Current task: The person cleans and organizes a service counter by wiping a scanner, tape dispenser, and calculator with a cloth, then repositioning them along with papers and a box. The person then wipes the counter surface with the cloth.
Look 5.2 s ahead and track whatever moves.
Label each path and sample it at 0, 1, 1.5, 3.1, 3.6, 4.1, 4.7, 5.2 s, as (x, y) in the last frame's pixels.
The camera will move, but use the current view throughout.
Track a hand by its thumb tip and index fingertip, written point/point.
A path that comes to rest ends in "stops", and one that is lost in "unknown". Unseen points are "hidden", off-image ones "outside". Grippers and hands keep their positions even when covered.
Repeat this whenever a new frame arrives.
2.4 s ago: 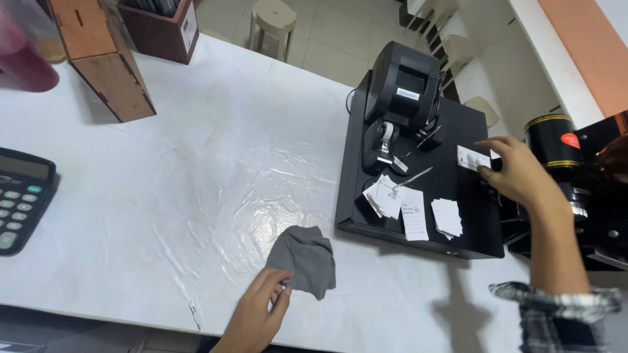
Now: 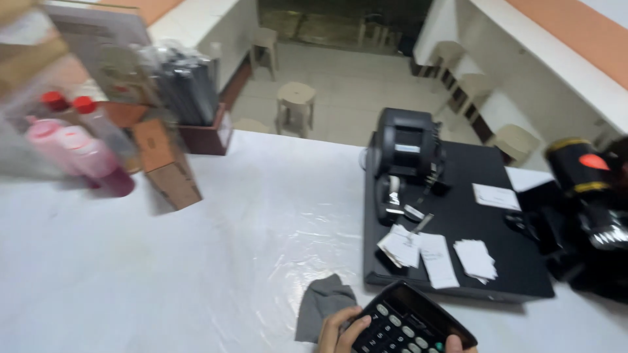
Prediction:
black calculator: (410, 324) (391, 341) (408, 340) hidden hidden (474, 329) (460, 320) (460, 320)
wooden box with coin slot: (167, 164) (167, 164) (167, 164) (157, 159) (153, 208) (122, 218) (258, 139) (281, 167)
left hand: (362, 328)/(364, 315) (364, 350)/(359, 315) outside/(361, 329) (172, 163)/(152, 141) (129, 233)/(126, 186) (93, 235)/(98, 186) (241, 154)/(241, 107) (271, 176)/(269, 147)
right hand: (460, 350)/(453, 331) (408, 311)/(410, 309) (446, 306)/(432, 305) unknown

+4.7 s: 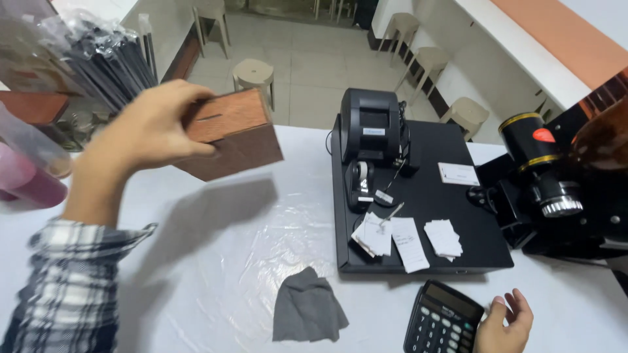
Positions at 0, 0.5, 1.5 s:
wooden box with coin slot: (231, 134) (256, 163) (251, 158)
left hand: (211, 152)/(209, 97) (246, 172)/(242, 139) (335, 230)/(327, 214)
right hand: (498, 299)/(517, 294) (500, 275)/(493, 271) (495, 266)/(472, 270)

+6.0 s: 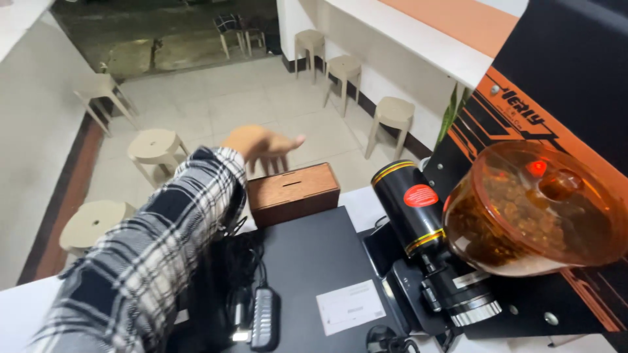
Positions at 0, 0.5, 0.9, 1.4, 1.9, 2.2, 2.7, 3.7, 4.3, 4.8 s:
wooden box with coin slot: (293, 194) (293, 194) (293, 194) (293, 194) (293, 194) (293, 194) (277, 190) (286, 197) (276, 201) (306, 187)
black cash drawer: (294, 289) (294, 289) (303, 349) (299, 325) (305, 318) (307, 332) (314, 324) stops
left hand: (304, 140)/(284, 168) (12, 253)/(64, 234) outside/(180, 322) outside/(170, 328) outside/(169, 329) outside/(169, 332) outside/(173, 333) outside/(179, 337) outside/(174, 341) outside/(197, 324)

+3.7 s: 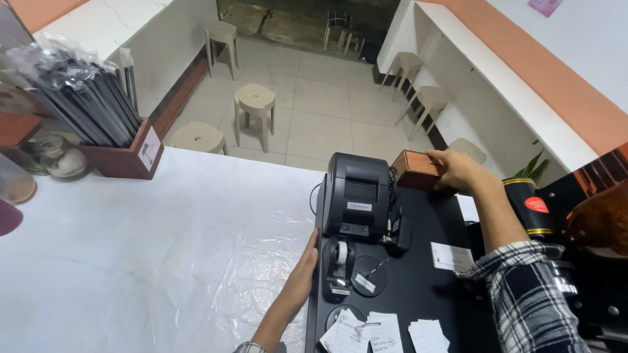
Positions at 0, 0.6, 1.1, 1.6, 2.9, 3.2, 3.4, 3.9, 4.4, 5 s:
wooden box with coin slot: (422, 171) (420, 169) (436, 170) (420, 173) stops
brown holder with wrapped straws: (123, 147) (123, 147) (123, 147) (138, 137) (276, 203) (276, 205) (291, 206) (286, 212) stops
left hand: (314, 246)/(318, 233) (312, 247)/(316, 233) (319, 247)/(322, 233) (156, 151)/(98, 140) (276, 233)/(264, 188) (279, 234)/(269, 184) (273, 244)/(268, 202) (308, 201)/(265, 131) (327, 163)/(294, 114) (319, 225)/(318, 210)
right hand: (439, 190)/(427, 152) (434, 190)/(425, 149) (430, 188)/(421, 160) (429, 240)/(429, 197) (284, 169)/(298, 122) (283, 172)/(303, 123) (301, 164)/(330, 105) (508, 327)/(542, 276) outside/(546, 320) (368, 205)/(386, 185)

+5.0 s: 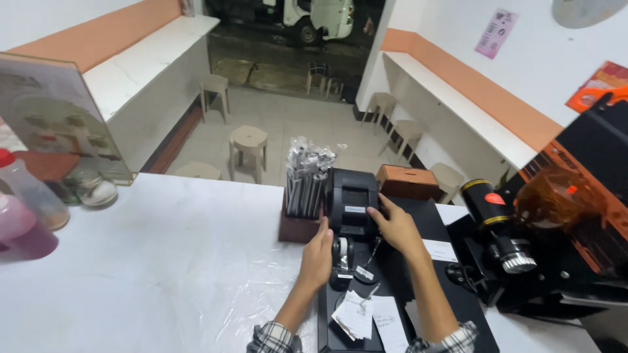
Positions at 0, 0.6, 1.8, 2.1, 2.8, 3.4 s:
brown holder with wrapped straws: (302, 216) (302, 216) (258, 190) (296, 202) (294, 211) (296, 213)
gray cloth: (286, 350) (286, 350) (286, 350) (286, 350) (286, 350) outside
left hand: (327, 230)/(324, 218) (300, 224)/(289, 214) (261, 213)/(249, 164) (291, 227)/(292, 172) (280, 252)/(273, 215) outside
right hand: (367, 210)/(380, 193) (377, 185)/(392, 170) (387, 117)/(380, 112) (388, 116)/(382, 114) (491, 153)/(492, 119) outside

